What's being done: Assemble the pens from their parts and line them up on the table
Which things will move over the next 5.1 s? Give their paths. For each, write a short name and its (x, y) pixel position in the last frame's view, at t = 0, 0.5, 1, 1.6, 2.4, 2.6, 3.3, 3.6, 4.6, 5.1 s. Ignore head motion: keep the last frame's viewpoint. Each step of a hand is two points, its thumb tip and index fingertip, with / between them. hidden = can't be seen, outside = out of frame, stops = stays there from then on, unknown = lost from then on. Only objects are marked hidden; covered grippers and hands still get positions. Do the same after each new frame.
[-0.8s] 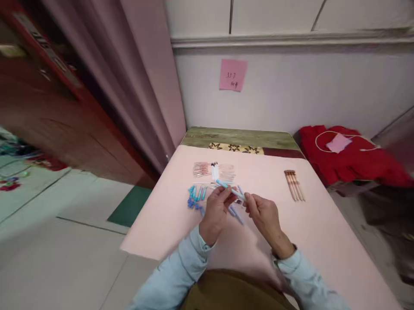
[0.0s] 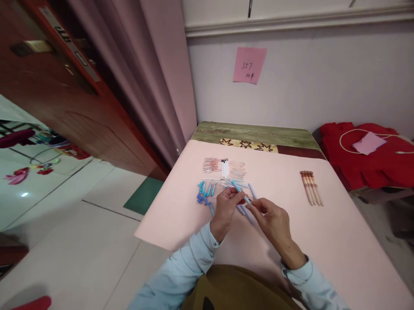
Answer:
light blue pen: (243, 195) (241, 197) (243, 196) (248, 197) (250, 206) (251, 214) (277, 224) (306, 196) (303, 180) (304, 183)
small turquoise pen topper: hidden hidden hidden (230, 184) (238, 192) (240, 198) (269, 203) (301, 180) (300, 169) (301, 169)
left hand: (245, 192)/(242, 191) (210, 181)/(207, 178) (200, 183)/(202, 183) (231, 185)/(230, 181) (241, 195)/(240, 189) (245, 200)/(242, 196) (258, 214)/(254, 207) (239, 225)/(239, 218) (241, 227)/(242, 224) (242, 226)/(243, 225)
right hand: (248, 206)/(252, 206) (247, 208)/(246, 209) (248, 207)/(248, 209) (259, 209)/(257, 206) (262, 220)/(259, 219) (263, 227)/(259, 226) (283, 244)/(280, 240) (310, 211)/(308, 211) (311, 189)/(310, 190) (309, 200)/(315, 202)

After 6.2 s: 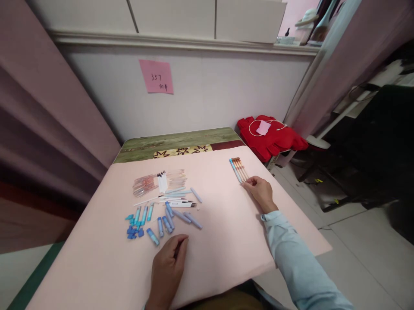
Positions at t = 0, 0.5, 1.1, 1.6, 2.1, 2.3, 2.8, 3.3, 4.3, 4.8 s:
short turquoise pen section: hidden hidden hidden hidden hidden hidden (144, 229) (142, 243) (143, 247) (147, 246)
lavender pen barrel: (193, 221) (193, 221) (193, 221) (193, 221) (193, 221) (193, 221) (193, 221) (193, 223) (188, 218) (170, 228)
left hand: (186, 242)/(188, 240) (185, 244)/(191, 244) (167, 244)/(168, 240) (124, 233)/(125, 231) (138, 219)/(136, 223) (138, 222)/(137, 223) (142, 224)/(144, 225) (139, 245)/(139, 242) (140, 248)/(147, 242) (148, 249)/(150, 241)
right hand: (243, 183)/(247, 184) (239, 177)/(242, 180) (202, 188)/(203, 190) (201, 189)/(202, 189) (200, 188)/(201, 189) (200, 187)/(200, 189) (193, 195)/(194, 197) (196, 229)/(201, 228) (187, 215)/(189, 217) (168, 229)/(171, 217)

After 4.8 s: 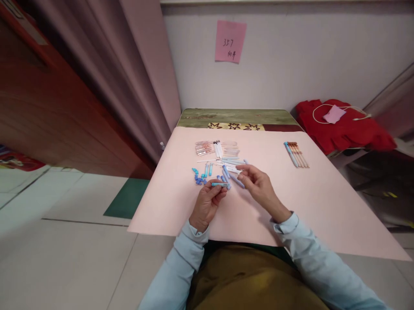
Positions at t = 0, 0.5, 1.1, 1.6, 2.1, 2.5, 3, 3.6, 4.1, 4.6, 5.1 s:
short turquoise pen section: (218, 184) (219, 185) (213, 183) (211, 180) (213, 182) (215, 182) (218, 185) (218, 185) (214, 183) (217, 181) (219, 185)
lavender pen barrel: (237, 177) (243, 181) (253, 187) (250, 183) hidden hidden hidden hidden hidden hidden hidden
left hand: (221, 186)/(219, 182) (221, 186)/(219, 183) (212, 181)/(212, 182) (206, 181)/(209, 179) (210, 179)/(212, 179) (213, 180)/(214, 180) (218, 184)/(219, 183) (220, 186)/(221, 186) (211, 180)/(214, 181) (213, 180)/(216, 180) (216, 183)/(219, 185)
right hand: (239, 175)/(237, 169) (232, 185)/(233, 184) (226, 189)/(226, 187) (253, 186)/(253, 186) (246, 180)/(244, 182) (250, 175)/(248, 175) (228, 190)/(229, 191) (227, 188)/(231, 186) (245, 178)/(240, 178) (245, 175)/(242, 175) (229, 186)/(225, 184)

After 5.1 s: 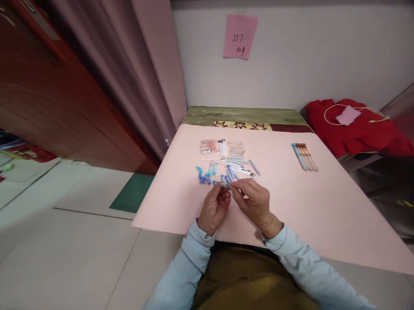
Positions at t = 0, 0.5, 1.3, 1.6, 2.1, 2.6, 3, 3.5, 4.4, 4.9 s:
short turquoise pen section: (223, 185) (223, 186) (222, 185) (219, 184) (225, 186) (212, 184) (200, 184) (203, 184) (204, 183) (206, 184)
left hand: (220, 183)/(223, 185) (220, 183)/(223, 185) (221, 184)/(224, 183) (216, 182)/(219, 183) (225, 185)/(227, 186) (210, 183)/(213, 182) (195, 182)/(201, 182) (199, 182)/(205, 184) (199, 182)/(206, 183) (204, 181)/(209, 183)
right hand: (234, 187)/(229, 185) (229, 188)/(227, 185) (266, 190)/(267, 188) (265, 190)/(266, 190) (260, 186)/(260, 181) (261, 187)/(260, 183) (263, 186)/(262, 186) (274, 181)/(272, 181) (266, 183)/(265, 184) (251, 162)/(249, 163)

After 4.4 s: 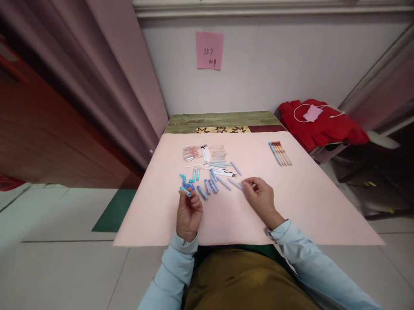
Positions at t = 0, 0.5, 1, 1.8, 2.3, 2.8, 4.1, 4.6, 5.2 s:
short turquoise pen section: (186, 191) (188, 192) (196, 168) (208, 160) (213, 162) (188, 169) (197, 168) (210, 163) (193, 155)
pale blue pen barrel: hidden hidden (224, 157) (230, 167) (234, 165) (250, 166) (227, 175) (231, 174) (233, 173)
thin white ink refill: hidden hidden hidden hidden hidden hidden (208, 168) (220, 164) (212, 160)
left hand: (182, 190)/(188, 191) (185, 189)/(190, 191) (194, 168)/(198, 168) (211, 157)/(214, 162) (214, 158)/(218, 162) (187, 169)/(189, 168) (195, 169)/(198, 168) (207, 161)/(209, 162) (192, 156)/(195, 155)
right hand: (245, 184)/(245, 185) (232, 165)/(230, 166) (233, 161)/(232, 162) (238, 169)/(234, 165) (241, 169)/(237, 163) (252, 172)/(253, 172) (235, 174)/(232, 172) (230, 176)/(228, 178) (238, 172)/(238, 180)

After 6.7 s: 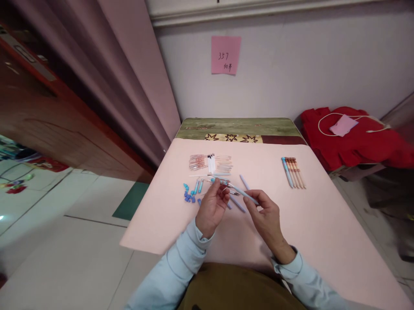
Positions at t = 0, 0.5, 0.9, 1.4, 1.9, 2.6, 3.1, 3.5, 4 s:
short turquoise pen section: (219, 182) (221, 184) (222, 185) (222, 185) (222, 188) (225, 187) (223, 188) (225, 192) (224, 191)
pale blue pen barrel: (248, 196) (247, 197) (249, 195) (245, 196) (242, 202) (243, 199) (240, 197) (242, 203) (239, 203)
left hand: (219, 178)/(222, 182) (226, 183)/(228, 185) (229, 184)/(229, 187) (229, 185)/(229, 187) (231, 187)/(228, 188) (233, 188)/(234, 190) (229, 187)/(229, 189) (231, 190)/(232, 193) (231, 190)/(233, 193)
right hand: (246, 198)/(245, 195) (246, 199)/(247, 194) (248, 197)/(250, 194) (246, 199)/(248, 198) (239, 203)/(244, 192) (244, 201)/(247, 201) (246, 203)/(248, 206) (243, 205)/(246, 204) (239, 205)/(243, 208)

